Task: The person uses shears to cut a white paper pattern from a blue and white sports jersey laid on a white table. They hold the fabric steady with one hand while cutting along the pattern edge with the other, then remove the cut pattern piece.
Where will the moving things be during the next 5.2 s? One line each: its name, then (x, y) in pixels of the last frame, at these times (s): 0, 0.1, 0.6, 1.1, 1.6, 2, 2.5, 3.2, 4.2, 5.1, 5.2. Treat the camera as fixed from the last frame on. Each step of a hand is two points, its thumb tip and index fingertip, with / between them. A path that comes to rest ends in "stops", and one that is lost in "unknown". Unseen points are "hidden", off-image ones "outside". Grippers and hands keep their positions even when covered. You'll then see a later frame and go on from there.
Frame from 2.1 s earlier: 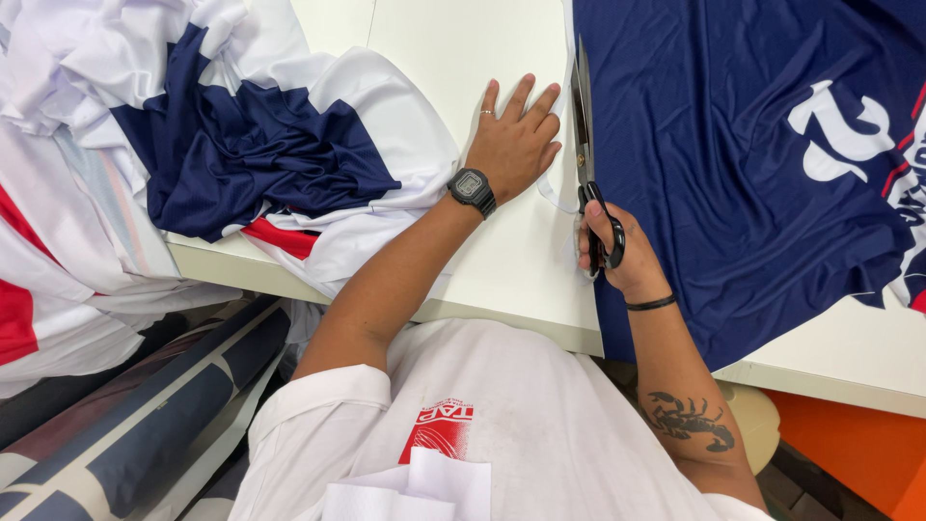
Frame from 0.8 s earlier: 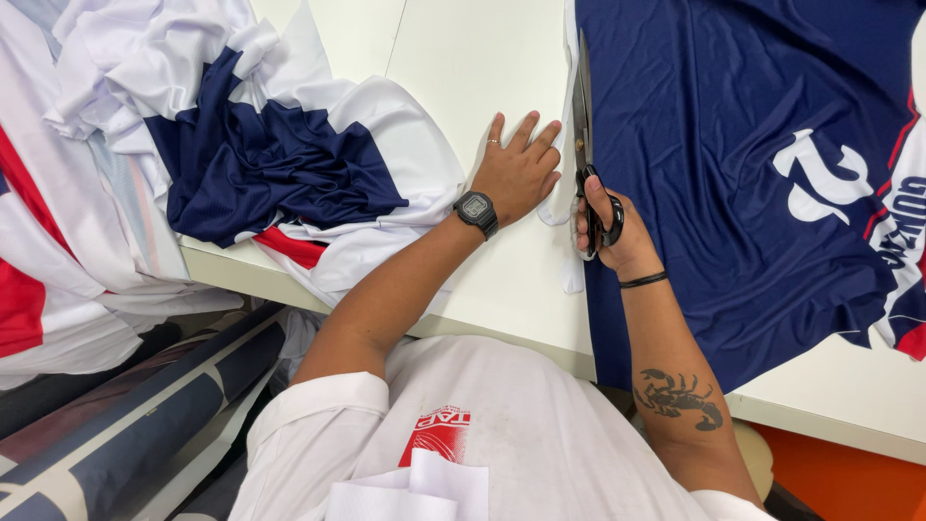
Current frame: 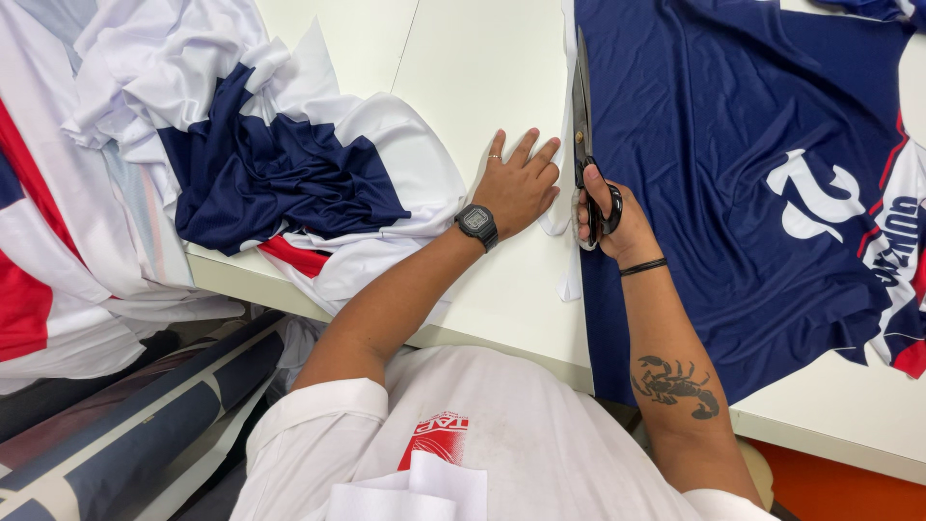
large black shears: (586, 156) (587, 157) (586, 142) (585, 131) (580, 115) (577, 99) (578, 75) (614, 198) (864, 380) (545, 474) (533, 467)
navy jersey back panel with white number and name: (741, 195) (741, 195) (741, 195) (741, 195) (741, 195) (741, 195) (741, 195) (786, 223) (782, 254) (667, 334) (667, 334)
thin white fabric strip: (557, 224) (557, 224) (557, 224) (557, 224) (557, 224) (557, 224) (557, 224) (539, 256) hidden hidden hidden
left hand: (554, 190)/(547, 173) (554, 190)/(547, 173) (555, 190)/(548, 174) (557, 189)/(549, 173) (554, 194)/(546, 178) (552, 192)/(544, 177) (554, 187)/(546, 172) (512, 260)/(509, 255) (547, 229)/(540, 225) (499, 336)/(520, 317) (497, 339)/(518, 319)
right hand: (593, 165)/(583, 199) (591, 165)/(583, 198) (596, 150)/(586, 187) (588, 141)/(585, 176) (591, 118)/(583, 160) (590, 101)/(579, 143) (584, 75)/(580, 119) (595, 242)/(617, 246) (810, 418)/(858, 436) outside outside

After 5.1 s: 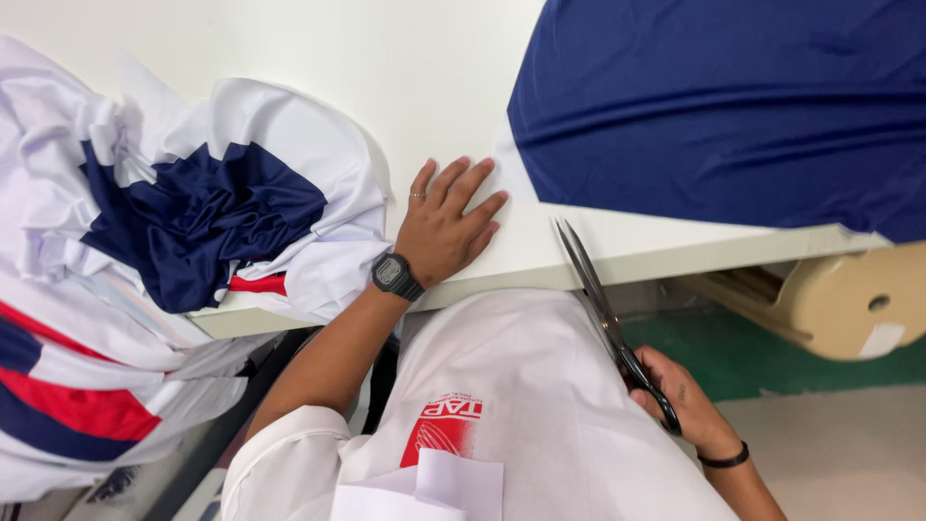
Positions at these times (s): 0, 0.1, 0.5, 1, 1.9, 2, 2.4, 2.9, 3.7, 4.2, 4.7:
large black shears: (612, 327) (598, 324) (584, 289) (587, 283) (575, 281) (576, 280) (582, 286) (567, 273) (554, 261) (548, 258) (545, 242)
right hand: (627, 391)/(627, 374) (607, 388)/(609, 374) (594, 350)/(590, 336) (595, 341)/(602, 334) (584, 335)/(591, 335) (584, 334)/(592, 335) (582, 336)/(596, 340) (577, 326)/(589, 331) (554, 311)/(570, 321) (550, 311)/(557, 316) (546, 292)/(560, 305)

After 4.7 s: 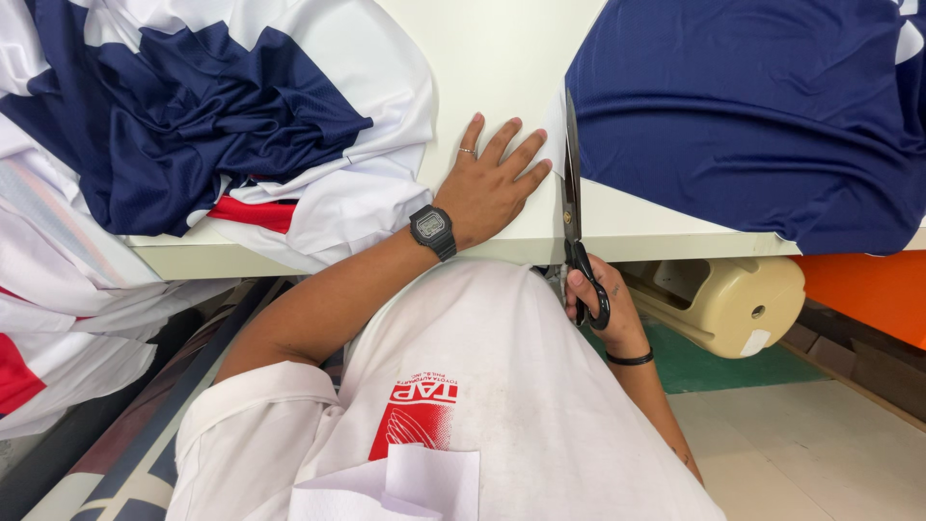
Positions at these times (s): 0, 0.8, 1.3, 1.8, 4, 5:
large black shears: (573, 221) (571, 216) (568, 198) (569, 185) (714, 68) (861, 126)
navy jersey back panel with white number and name: (752, 116) (752, 116) (752, 116) (752, 116) outside outside
white fabric with navy and red NORD PRIME jersey print: (200, 120) (200, 120) (200, 120) (200, 120) (200, 120) (484, 128)
left hand: (520, 190)/(546, 163) (522, 187)/(546, 161) (523, 186)/(547, 160) (524, 187)/(548, 161) (199, 262)/(136, 237) (343, 70)/(317, 49)
right hand: (571, 271)/(570, 287) (568, 262)/(563, 279) (572, 247)/(563, 268) (573, 231)/(561, 252) (652, 166)/(682, 154) (759, 215)/(795, 200)

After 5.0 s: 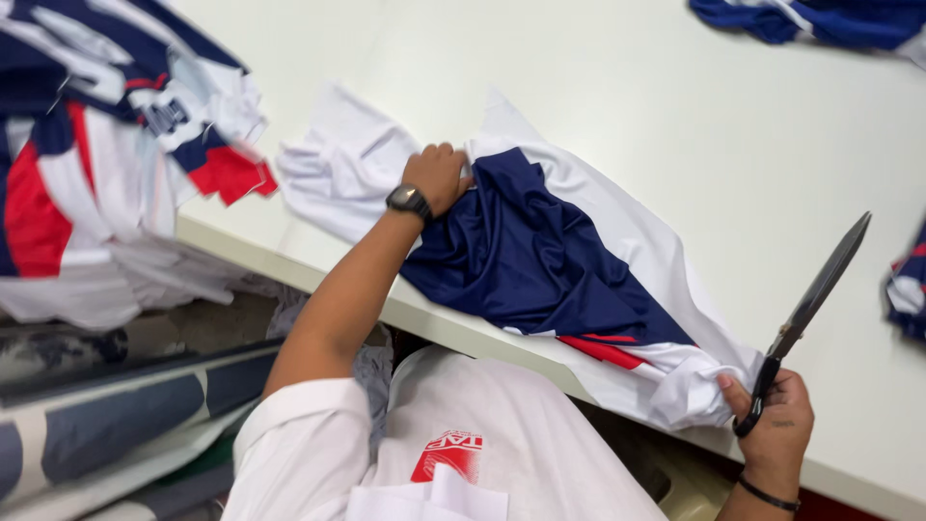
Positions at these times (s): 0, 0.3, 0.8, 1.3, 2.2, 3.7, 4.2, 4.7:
large black shears: (790, 330) (822, 403) (832, 325) (842, 248) (790, 339) (602, 463) (579, 424) (581, 428)
white fabric with navy and red NORD PRIME jersey print: (528, 260) (544, 271) (538, 267) (632, 191) (559, 256) stops
left hand: (470, 180)/(459, 163) (427, 146)/(440, 147) (263, 31)/(246, 10) (536, 188)/(531, 137) (461, 246)/(448, 208) (542, 347)/(537, 300) (547, 349)/(540, 301) (550, 350)/(541, 302)
right hand: (724, 375)/(748, 373) (754, 419)/(784, 427) unknown

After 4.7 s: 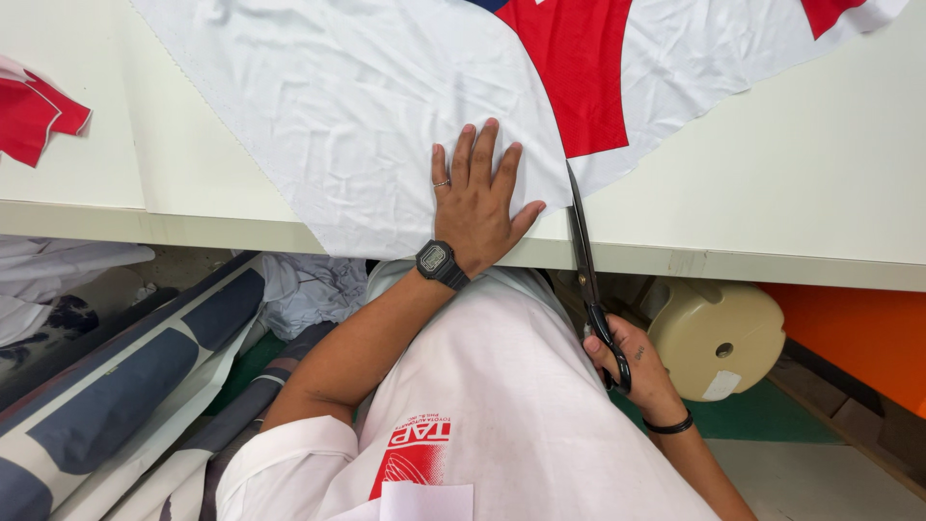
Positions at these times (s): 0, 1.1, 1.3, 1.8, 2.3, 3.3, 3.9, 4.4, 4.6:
large black shears: (589, 282) (590, 258) (594, 258) (588, 236) (582, 228) (599, 231) (601, 189) (608, 176) (608, 173)
left hand: (538, 206)/(515, 147) (538, 208)/(514, 148) (538, 209)/(514, 149) (536, 214)/(513, 154) (536, 215)/(513, 154) (550, 212)/(519, 145) (559, 197)/(514, 120) (564, 194)/(530, 126) (574, 209)/(554, 169)
right hand: (583, 339)/(593, 346) (587, 309)/(594, 321) (587, 310)/(598, 321) (593, 286)/(600, 307) (588, 278)/(594, 298) (603, 276)/(616, 295) (615, 235)/(616, 257) (623, 226)/(626, 246) (623, 223)/(629, 244)

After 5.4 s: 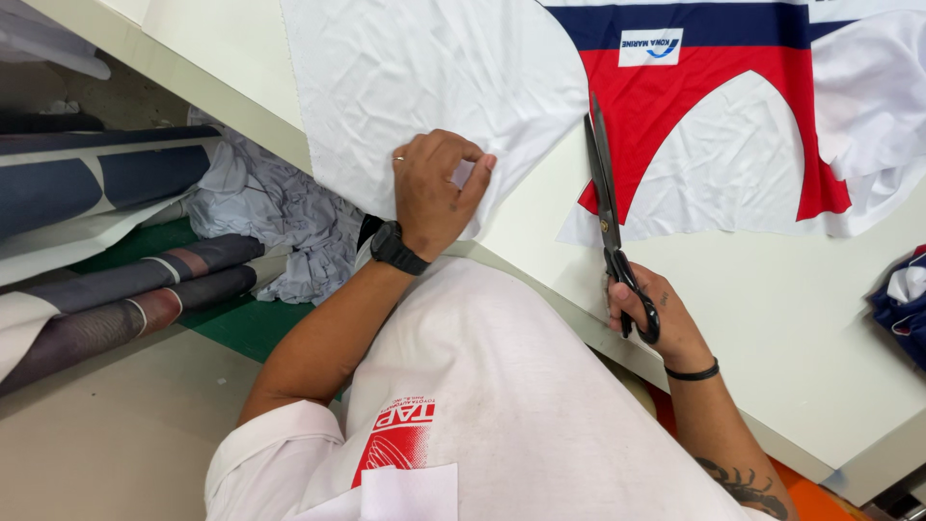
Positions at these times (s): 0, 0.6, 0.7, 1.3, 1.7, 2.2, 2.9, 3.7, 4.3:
large black shears: (609, 227) (603, 201) (602, 201) (597, 186) (594, 174) (612, 174) (588, 150) (595, 127) (576, 116)
white fabric with navy and red NORD PRIME jersey print: (622, 94) (573, 101) (568, 101) (526, 114) (511, 116) (505, 116) (457, 122) (411, 154) (426, 161)
left hand: (492, 160)/(480, 164) (461, 177)/(449, 181) (459, 175)/(448, 180) (423, 187)/(413, 192) (420, 191)/(410, 194) (398, 194)/(388, 199) (382, 208)/(373, 217) (354, 228)/(345, 236) (357, 238)/(346, 244)
right hand: (612, 280)/(612, 296) (604, 251)/(610, 273) (602, 252)/(611, 271) (607, 241)/(614, 259) (600, 231)/(614, 249) (623, 228)/(643, 238) (598, 200)/(621, 213) (621, 188)/(644, 186) (608, 170)/(636, 177)

